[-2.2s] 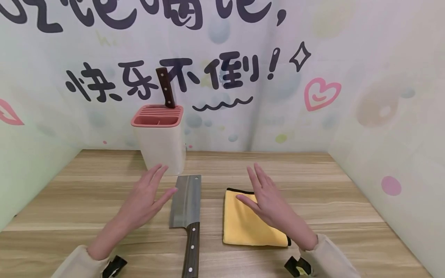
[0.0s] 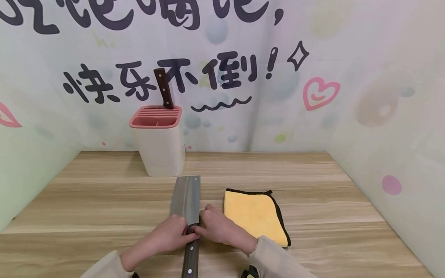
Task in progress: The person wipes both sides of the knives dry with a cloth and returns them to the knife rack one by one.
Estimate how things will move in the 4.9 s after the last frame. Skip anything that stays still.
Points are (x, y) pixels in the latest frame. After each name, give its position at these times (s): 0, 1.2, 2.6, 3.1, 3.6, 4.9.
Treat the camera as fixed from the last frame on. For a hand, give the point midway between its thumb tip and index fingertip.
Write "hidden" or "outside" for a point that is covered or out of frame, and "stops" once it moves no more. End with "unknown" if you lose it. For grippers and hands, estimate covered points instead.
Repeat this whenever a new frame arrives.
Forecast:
steel cleaver with dark handle: (189, 216) (189, 216) (189, 214) (193, 207) (199, 197) (215, 184)
left hand: (192, 237) (192, 242) (199, 238) (206, 232) (213, 224) (219, 211)
right hand: (196, 225) (192, 226) (195, 220) (199, 216) (205, 206) (212, 192)

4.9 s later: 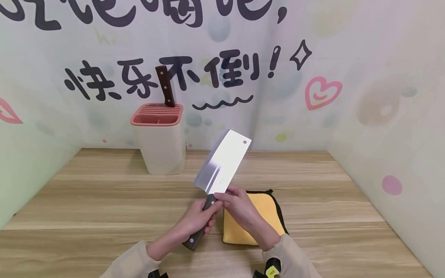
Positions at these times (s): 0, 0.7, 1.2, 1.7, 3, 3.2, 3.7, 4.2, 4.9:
yellow cloth with black trim: (254, 218) (254, 218) (254, 218) (254, 218) (253, 212) (253, 210) (252, 206) (252, 189) (251, 179)
left hand: (219, 209) (223, 209) (220, 208) (213, 206) (210, 208) unknown
right hand: (213, 190) (216, 190) (218, 190) (230, 202) (246, 206) (246, 204) (248, 200) (257, 187) (241, 174)

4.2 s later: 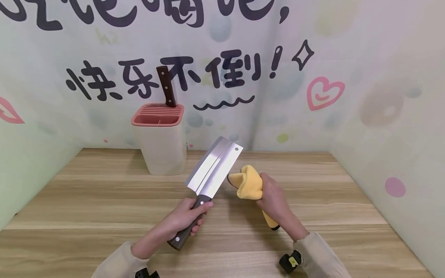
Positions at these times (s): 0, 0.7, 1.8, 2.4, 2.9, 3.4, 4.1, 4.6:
steel cleaver with dark handle: (207, 184) (212, 184) (216, 186) (214, 187) stops
yellow cloth with black trim: (253, 190) (252, 181) (238, 192) (240, 186) (250, 178) (263, 171) (272, 169) (266, 174)
left hand: (208, 209) (213, 209) (213, 216) (213, 215) (213, 216) stops
right hand: (258, 188) (242, 176) (219, 192) (222, 187) (233, 176) (248, 166) (256, 162) (248, 168)

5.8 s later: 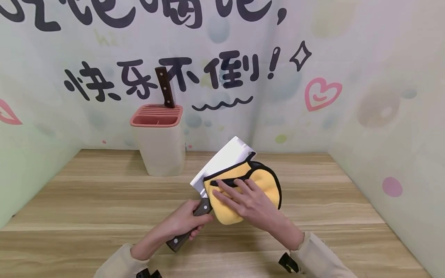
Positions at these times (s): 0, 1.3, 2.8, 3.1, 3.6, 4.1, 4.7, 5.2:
yellow cloth with black trim: (243, 191) (265, 175) (254, 182) (246, 187) (238, 190) (238, 191) (246, 182) (253, 177)
right hand: (222, 193) (249, 169) (233, 176) (224, 184) (216, 192) (218, 192) (227, 179) (236, 172)

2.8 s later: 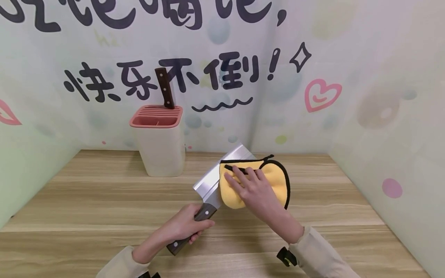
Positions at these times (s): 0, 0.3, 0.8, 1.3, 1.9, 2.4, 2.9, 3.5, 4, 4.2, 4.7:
yellow cloth with black trim: (254, 183) (245, 188) (238, 192) (237, 192) (246, 183) (253, 178) (261, 172) (265, 172) (259, 177) (255, 179) (244, 187)
right hand: (233, 178) (224, 185) (216, 193) (217, 193) (227, 180) (235, 173) (246, 166) (248, 166) (240, 171) (237, 173) (225, 181)

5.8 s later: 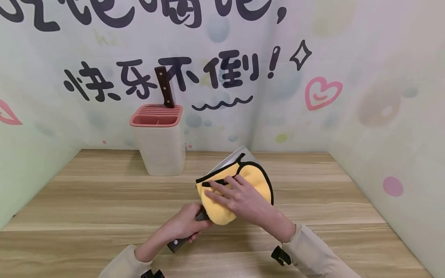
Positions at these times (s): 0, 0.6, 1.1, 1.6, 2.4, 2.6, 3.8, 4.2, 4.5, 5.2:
yellow cloth with black trim: (235, 192) (241, 186) (247, 180) (255, 175) (263, 171) (261, 174) (241, 189) (238, 191) (238, 190) (251, 179)
right hand: (214, 193) (221, 186) (230, 176) (239, 169) (246, 166) (244, 167) (221, 187) (217, 192) (219, 191) (234, 175)

